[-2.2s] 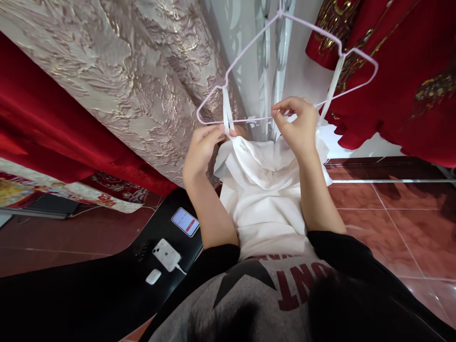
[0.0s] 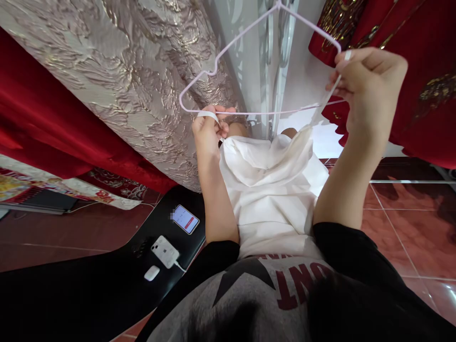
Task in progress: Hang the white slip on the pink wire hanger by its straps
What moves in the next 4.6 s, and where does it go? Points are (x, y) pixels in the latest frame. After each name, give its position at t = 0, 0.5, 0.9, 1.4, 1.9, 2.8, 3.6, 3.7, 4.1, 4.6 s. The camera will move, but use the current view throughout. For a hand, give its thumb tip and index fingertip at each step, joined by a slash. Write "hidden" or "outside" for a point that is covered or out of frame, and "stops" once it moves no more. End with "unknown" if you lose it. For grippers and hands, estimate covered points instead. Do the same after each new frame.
pink wire hanger: (274, 66) (280, 66) (289, 66) (288, 65) (294, 62) (289, 63) (288, 63) (290, 64) (287, 66) (290, 69)
left hand: (213, 103)/(223, 113) (216, 99)/(225, 114) (226, 113)/(235, 120) (218, 93)/(223, 99) (205, 90)/(208, 90) (190, 100)/(202, 105) (188, 95)/(202, 103) (188, 95)/(203, 103) (205, 108)/(187, 102) (233, 101)/(237, 97)
right hand: (342, 69)/(336, 65) (390, 94)/(385, 95) (289, 106)/(301, 95) (293, 103)/(305, 95) (296, 104)/(298, 100) (363, 72)/(361, 74) (342, 67)/(334, 52) (334, 70)/(328, 57) (273, 118)/(272, 119) (276, 119)/(277, 121)

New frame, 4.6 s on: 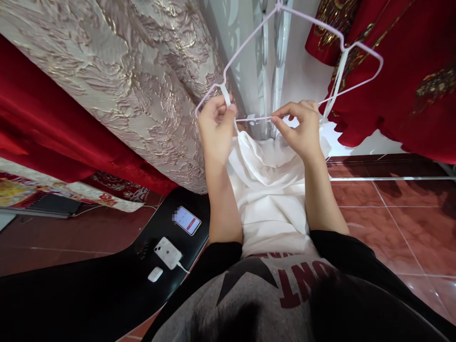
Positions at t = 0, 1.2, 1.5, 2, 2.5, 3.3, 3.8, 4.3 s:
left hand: (230, 102)/(233, 98) (185, 113)/(205, 114) (185, 114)/(203, 116) (187, 111)/(202, 118) (188, 110)/(203, 118) (191, 123)/(201, 113) (203, 114)/(203, 105) unknown
right hand: (273, 118)/(274, 121) (339, 93)/(357, 63) (323, 91)/(317, 81) (362, 47)/(358, 46) (427, 79)/(403, 61) (296, 105)/(314, 81) (294, 104)/(314, 82) (292, 104)/(307, 85)

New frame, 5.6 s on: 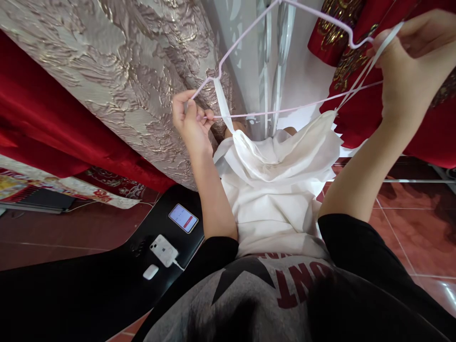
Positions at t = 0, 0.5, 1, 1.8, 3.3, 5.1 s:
pink wire hanger: (286, 59) (287, 61) (282, 67) (285, 66) (275, 66) (281, 65)
left hand: (193, 96)/(194, 97) (195, 96)/(199, 97) (188, 92)/(196, 88) (230, 103)/(231, 96) (205, 106)/(211, 106) (182, 118)/(189, 106)
right hand: (385, 38)/(377, 49) (351, 61)/(347, 32) (270, 114)/(269, 117) (270, 115)/(272, 119) unknown

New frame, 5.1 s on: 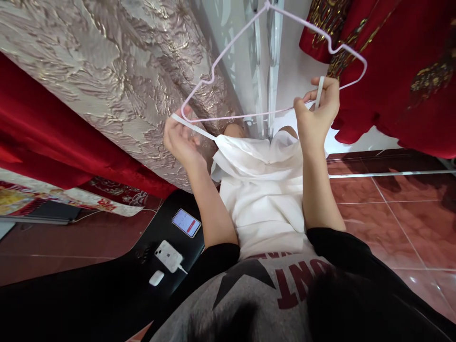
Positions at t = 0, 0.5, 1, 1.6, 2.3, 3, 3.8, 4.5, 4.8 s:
pink wire hanger: (271, 66) (272, 66) (278, 60) (271, 63) (271, 64) (270, 68) (264, 66) (267, 66) (270, 65)
white slip with straps: (262, 190) (264, 190) (268, 191) stops
left hand: (177, 124)/(184, 112) (200, 86)/(201, 80) (218, 77)/(215, 100) (212, 77)/(212, 95) (234, 121)/(220, 110) (206, 89)/(217, 87) (192, 108)/(208, 112) (196, 109)/(210, 114) (208, 112)/(218, 117)

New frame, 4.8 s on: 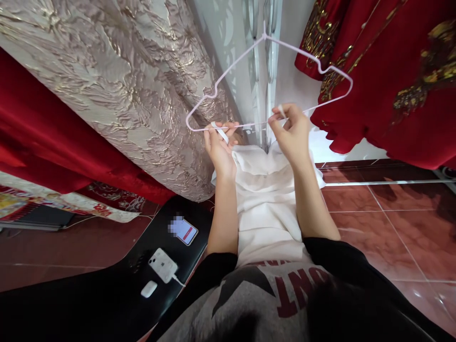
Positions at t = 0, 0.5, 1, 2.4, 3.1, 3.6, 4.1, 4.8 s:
left hand: (211, 124)/(219, 128) (197, 126)/(195, 119) (208, 100)/(213, 110) (199, 116)/(195, 125) (215, 125)/(210, 127) (228, 132)/(228, 125) (225, 116)/(216, 113) (222, 105)/(215, 96)

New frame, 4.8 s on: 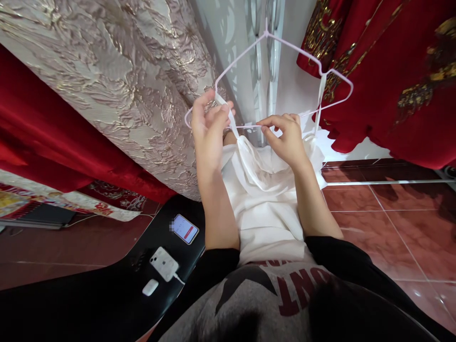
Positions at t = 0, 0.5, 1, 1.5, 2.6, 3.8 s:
pink wire hanger: (269, 85) (268, 86) (260, 84) (262, 84) (277, 85) (278, 83)
left hand: (223, 103)/(217, 94) (175, 126)/(174, 116) (194, 111)/(208, 119) (194, 111)/(206, 120) (197, 127)/(196, 120) (188, 113)/(206, 121)
right hand: (264, 126)/(257, 129) (262, 127)/(256, 126) (306, 107)/(307, 93) (317, 100)/(316, 106) (285, 111)/(293, 108) unknown

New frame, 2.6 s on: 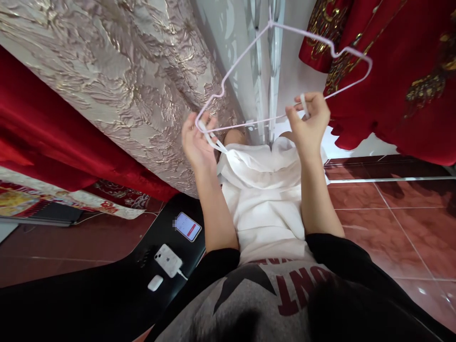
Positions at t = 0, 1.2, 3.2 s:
left hand: (196, 125)/(195, 117) (187, 111)/(205, 119) unknown

